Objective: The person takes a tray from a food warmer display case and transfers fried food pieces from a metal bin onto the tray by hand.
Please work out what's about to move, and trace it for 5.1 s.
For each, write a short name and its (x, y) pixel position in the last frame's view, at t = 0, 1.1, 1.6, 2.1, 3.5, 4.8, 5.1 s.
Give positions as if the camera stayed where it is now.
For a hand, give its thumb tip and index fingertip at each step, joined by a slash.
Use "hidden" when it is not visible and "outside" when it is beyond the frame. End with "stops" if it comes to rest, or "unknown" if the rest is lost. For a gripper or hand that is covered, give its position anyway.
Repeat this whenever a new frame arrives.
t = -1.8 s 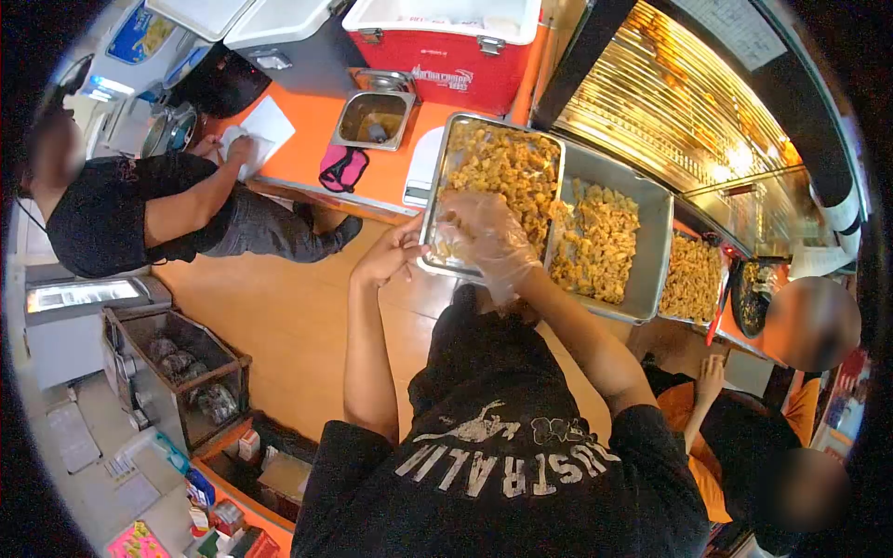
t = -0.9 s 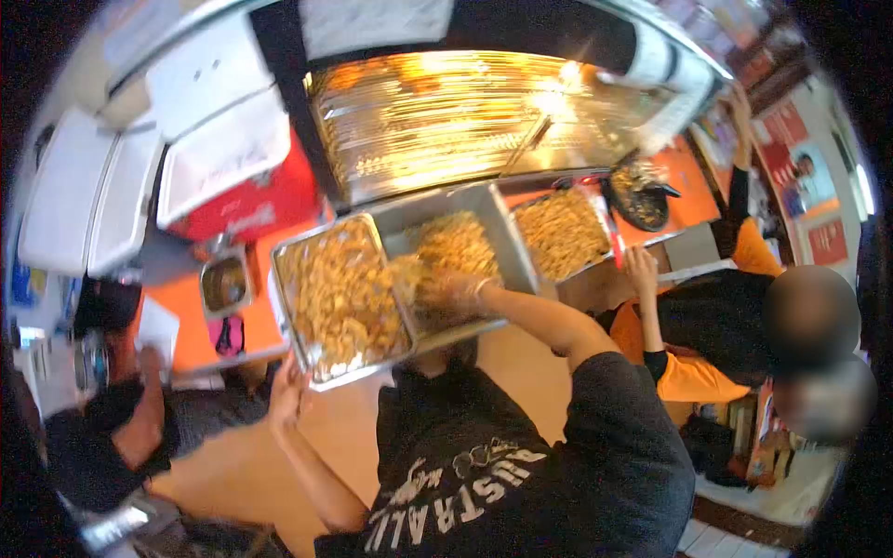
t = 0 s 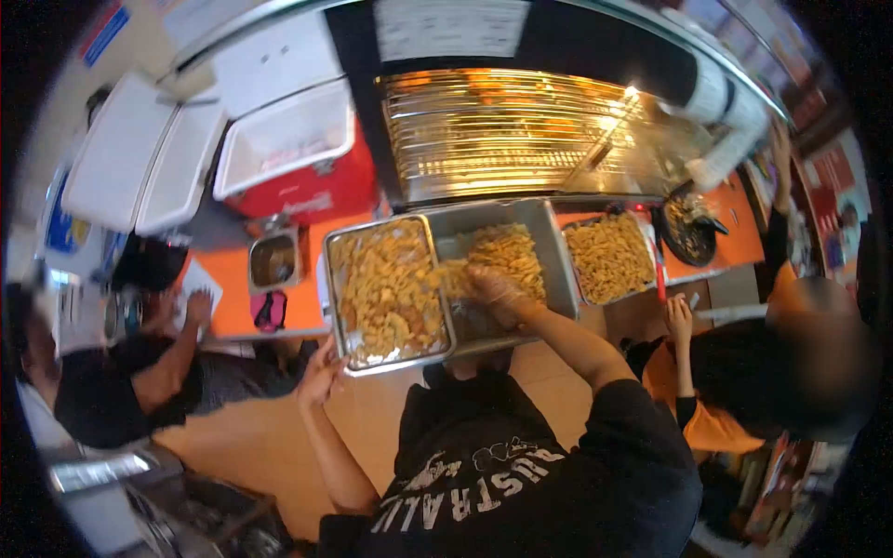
right hand: (463, 290)/(464, 275) (364, 335)/(358, 310) (477, 258)/(476, 233) (481, 262)/(474, 244) (452, 281)/(451, 249) (485, 229)/(469, 232) (388, 244)/(379, 240)

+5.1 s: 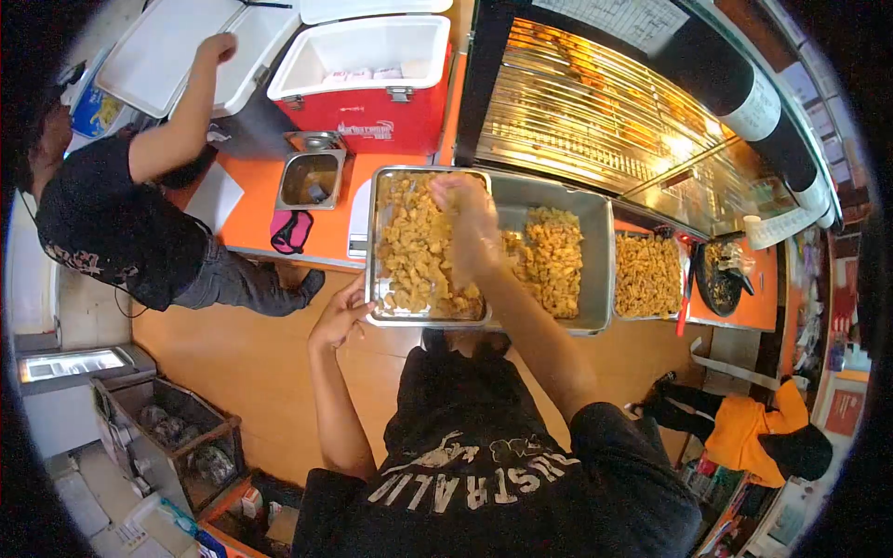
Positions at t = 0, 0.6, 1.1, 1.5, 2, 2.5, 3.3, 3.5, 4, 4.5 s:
right hand: (455, 194)/(444, 188) (424, 233)/(420, 203) (533, 253)/(541, 242) (530, 265)/(535, 263) (482, 245)/(480, 231) (571, 303)/(576, 293) (545, 310)/(555, 300) (549, 311)/(554, 308) (574, 284)/(567, 277) (526, 232)/(508, 239)

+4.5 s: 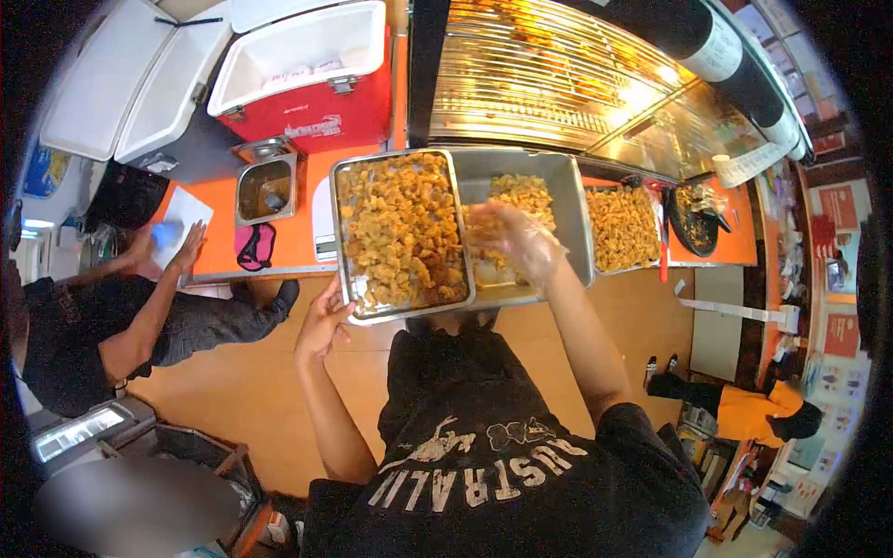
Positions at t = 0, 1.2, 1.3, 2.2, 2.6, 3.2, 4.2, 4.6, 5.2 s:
left hand: (355, 306)/(342, 271) (354, 306)/(342, 271) (355, 306)/(342, 271) (357, 305)/(339, 269) (355, 307)/(339, 269) (356, 307)/(341, 269) (354, 306)/(337, 267) (351, 306)/(337, 270) (336, 302)/(329, 271)
right hand: (494, 201)/(477, 213) (519, 270)/(534, 260) (519, 274)/(532, 267) (519, 273)/(531, 266) (544, 267)/(540, 258) (482, 230)/(472, 238) (507, 202)/(507, 192) (511, 252)/(506, 231) (502, 244)/(509, 229)

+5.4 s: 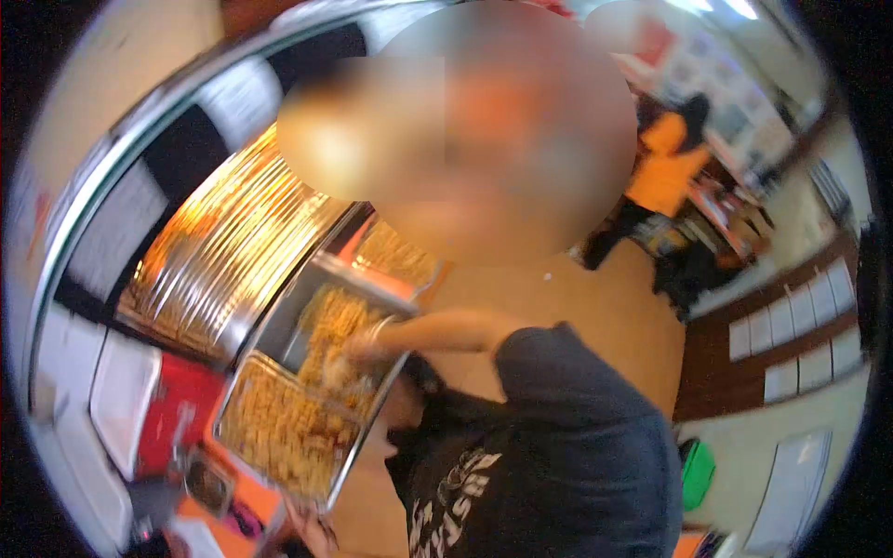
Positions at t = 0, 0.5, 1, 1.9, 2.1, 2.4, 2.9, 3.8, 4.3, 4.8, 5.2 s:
handful of fried food pieces: hidden (338, 329) (260, 404) hidden hidden hidden hidden hidden hidden hidden hidden
handful of fried food pieces: hidden hidden hidden hidden hidden hidden hidden (325, 342) (269, 397) hidden hidden
right hand: (353, 368)/(347, 352) (338, 311)/(334, 316) (244, 384)/(250, 393) (312, 313)/(317, 290) (302, 331)/(315, 306) (307, 333)/(315, 306) (309, 330)/(319, 307) (325, 319)/(316, 330) (255, 370)/(252, 386) (229, 445)/(221, 437) (238, 467)/(222, 461)

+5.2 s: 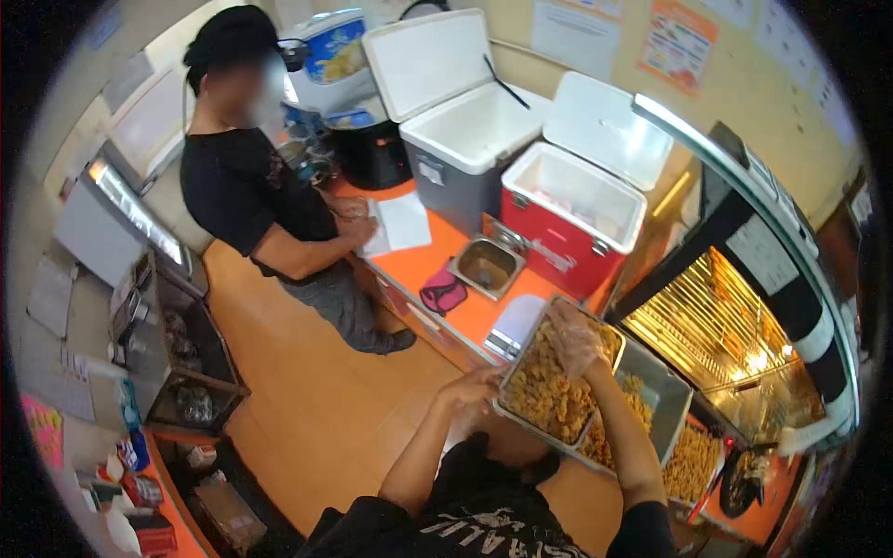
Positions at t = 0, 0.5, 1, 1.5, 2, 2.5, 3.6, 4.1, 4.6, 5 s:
right hand: (550, 329)/(549, 309) (622, 365)/(628, 338) (648, 409)/(660, 404) (617, 410)/(648, 391) (618, 394)/(637, 390) (627, 403)/(632, 404) (659, 357)/(643, 358) (590, 337)/(597, 315) (643, 428)/(659, 410) (617, 437)/(639, 407)

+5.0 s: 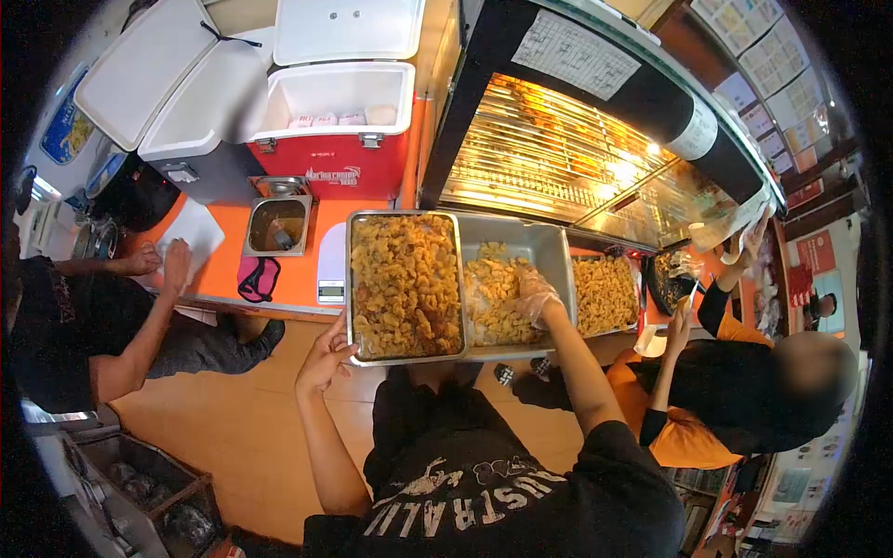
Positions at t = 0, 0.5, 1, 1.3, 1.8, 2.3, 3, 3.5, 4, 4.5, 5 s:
right hand: (511, 310)/(516, 269) (507, 300)/(521, 257) (511, 295)/(521, 272) (526, 278)/(529, 269) (524, 243)/(498, 242) (417, 233)/(419, 215) (483, 234)/(491, 204) (538, 260)/(542, 258) (517, 251)/(527, 243) (482, 256)/(501, 248) (473, 270)/(486, 250)

